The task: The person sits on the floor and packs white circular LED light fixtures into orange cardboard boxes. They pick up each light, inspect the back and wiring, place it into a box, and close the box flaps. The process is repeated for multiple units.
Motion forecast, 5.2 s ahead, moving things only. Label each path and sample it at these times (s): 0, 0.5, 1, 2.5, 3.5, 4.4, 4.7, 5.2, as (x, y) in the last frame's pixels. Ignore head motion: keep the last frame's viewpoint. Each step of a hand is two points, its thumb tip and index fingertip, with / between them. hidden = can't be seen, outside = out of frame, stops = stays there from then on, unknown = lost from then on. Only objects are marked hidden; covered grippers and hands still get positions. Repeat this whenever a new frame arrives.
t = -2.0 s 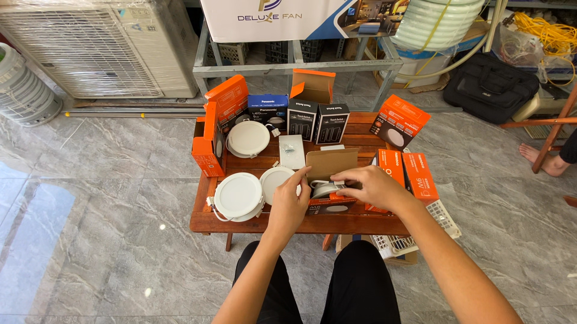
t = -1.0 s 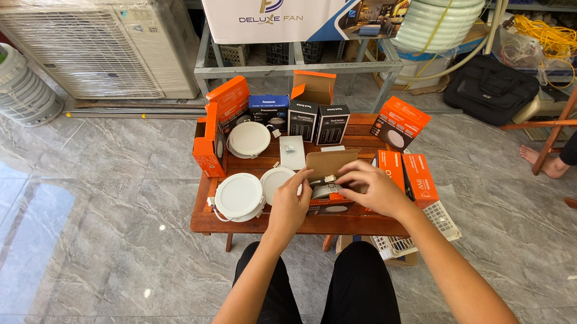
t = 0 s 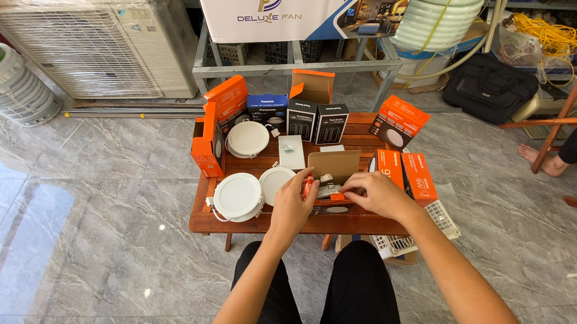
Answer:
left hand: (317, 183)/(312, 169) (320, 184)/(316, 169) (324, 183)/(318, 169) (322, 182)/(316, 170) (326, 195)/(326, 185) (325, 201)/(324, 186) stops
right hand: (345, 194)/(340, 193) (339, 191)/(338, 194) (343, 208)/(341, 198) (335, 182)/(334, 183) (339, 187)/(332, 183) (354, 196)/(344, 185) (345, 201)/(341, 186) (348, 211)/(351, 213)

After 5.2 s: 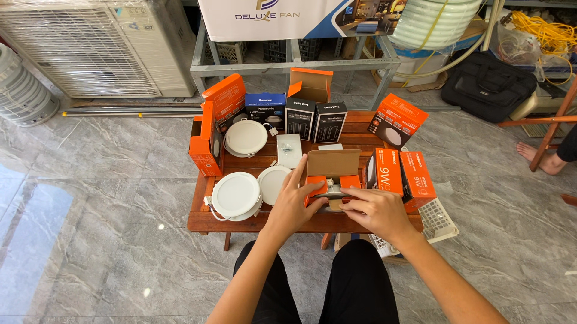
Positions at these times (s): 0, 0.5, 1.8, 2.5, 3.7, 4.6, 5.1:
left hand: (325, 201)/(323, 183) (324, 193)/(299, 151) (323, 193)/(324, 190) (323, 202)/(326, 189) (330, 201)/(323, 192) (333, 197)/(326, 192) (331, 198)/(329, 188)
right hand: (347, 210)/(349, 212) (346, 208)/(351, 211) (344, 205)/(344, 206) (344, 203)/(344, 206) (342, 197)/(349, 199) (339, 199)/(338, 198) (339, 200)/(341, 197)

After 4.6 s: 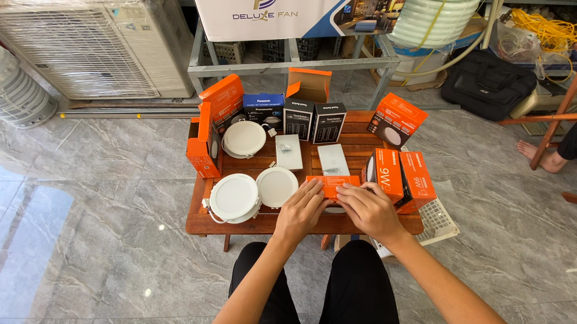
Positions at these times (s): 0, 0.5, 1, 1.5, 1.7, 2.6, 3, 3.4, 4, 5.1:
orange 9W light box: (332, 193) (334, 194) (333, 191) (337, 193) (337, 192) (375, 109) (369, 110) (361, 130) stops
orange LED light box: (396, 121) (396, 121) (396, 121) (396, 121) (396, 121) (396, 121) (396, 121) (396, 121) (390, 110) (374, 88)
left hand: (332, 198)/(325, 193) (330, 199)/(328, 189) (334, 197)/(330, 193) (330, 197)/(326, 192) (331, 198)/(325, 194) (325, 185)/(307, 155) (360, 216)/(355, 197) (375, 217)/(363, 190) (378, 215)/(363, 187) (331, 196)/(313, 168)
right hand: (338, 200)/(337, 199) (338, 201)/(341, 198) (336, 199)/(342, 200) (341, 199)/(339, 192) (339, 200)/(339, 191) (380, 116)/(398, 84) (369, 110)/(396, 97) (357, 129)/(384, 115) (381, 91)/(398, 101) (393, 117)/(406, 75)

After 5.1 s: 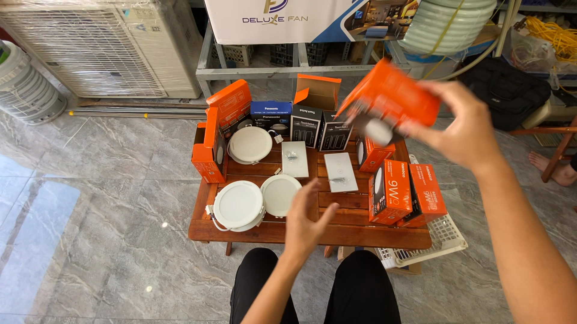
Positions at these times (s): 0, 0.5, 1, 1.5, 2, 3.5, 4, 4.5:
orange 9W light box: (373, 150) (373, 150) (373, 150) (373, 150) (373, 150) (397, 131) (402, 129) (402, 129)
orange LED light box: (388, 103) (341, 209) (342, 208) (340, 209) (337, 206) (336, 203) (343, 202) (343, 202)
orange 9W light box: (389, 191) (389, 191) (389, 191) (389, 191) (389, 191) (389, 191) (392, 188) (393, 159)
left hand: (337, 207)/(319, 178) (329, 222)/(319, 185) (329, 222)/(314, 179) (329, 217)/(313, 173) (329, 215)/(309, 171) (328, 220)/(304, 175) (391, 235)/(393, 165) (390, 191)/(388, 132)
right hand: (404, 130)/(419, 86) (351, 226)/(348, 191) (351, 215)/(349, 196) (349, 213)/(348, 196) (355, 188)/(346, 176) (390, 128)/(409, 128) (416, 172)/(434, 147) (409, 172)/(432, 144)

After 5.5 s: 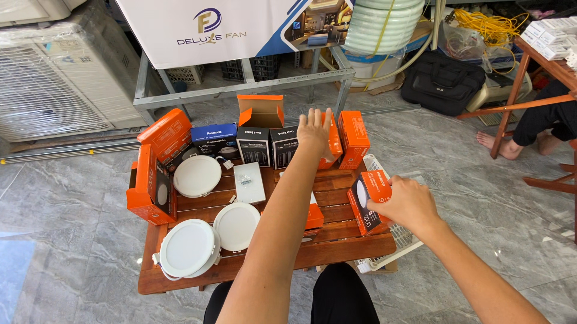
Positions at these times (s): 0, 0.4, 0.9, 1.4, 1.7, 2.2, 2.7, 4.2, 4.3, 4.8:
orange 9W light box: (352, 139) (352, 139) (353, 138) (356, 126) (356, 129) (357, 132) (351, 133) stops
orange LED light box: (312, 221) (312, 221) (312, 221) (312, 221) (312, 221) (312, 221) (312, 221) (312, 227) (322, 226) (334, 222)
orange 9W light box: (371, 202) (366, 199) (369, 201) (369, 201) (369, 201) (369, 201) (365, 193) (358, 180) stops
left hand: (331, 163)/(328, 111) (328, 162)/(322, 115) (324, 144)/(327, 124) (331, 150)/(336, 124) (330, 150)/(336, 125) (329, 155)/(327, 120) (314, 201)/(292, 175) (253, 251)/(229, 211) (254, 253)/(230, 210) (254, 252)/(230, 206)
right hand: (361, 204)/(392, 188) (354, 201)/(385, 187) (340, 144)/(362, 144) (342, 131)/(355, 132) (345, 134)/(358, 132) (355, 133)/(374, 128) (352, 198)/(382, 169) (329, 239)/(311, 193) (343, 238)/(323, 194) (359, 233)/(341, 201)

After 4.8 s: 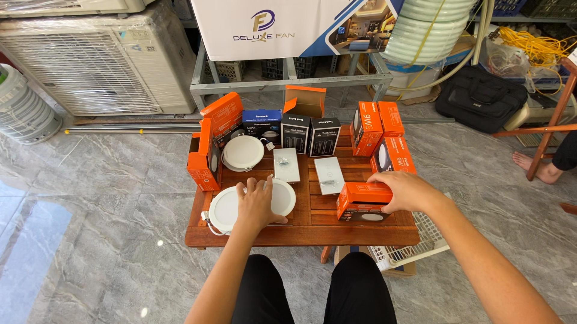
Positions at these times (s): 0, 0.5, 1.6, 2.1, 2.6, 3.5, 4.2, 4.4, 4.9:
white round LED light: (277, 197) (281, 197) (274, 159) (298, 182) (313, 182) (297, 161) (307, 170) stops
left hand: (286, 223)/(269, 180) (287, 222)/(272, 171) (246, 157)/(282, 152) (275, 176)/(301, 173) (306, 191)/(295, 168) (289, 168)/(276, 154) (288, 166)/(285, 154) (286, 167)/(283, 154) (285, 170)/(284, 163)
right hand: (387, 214)/(372, 184) (326, 226)/(318, 200) (317, 170)/(319, 148) (318, 177)/(309, 171) (329, 148)/(318, 148) (317, 188)/(336, 147) (327, 169)/(325, 160) (332, 167)/(327, 161) (334, 167)/(329, 160)

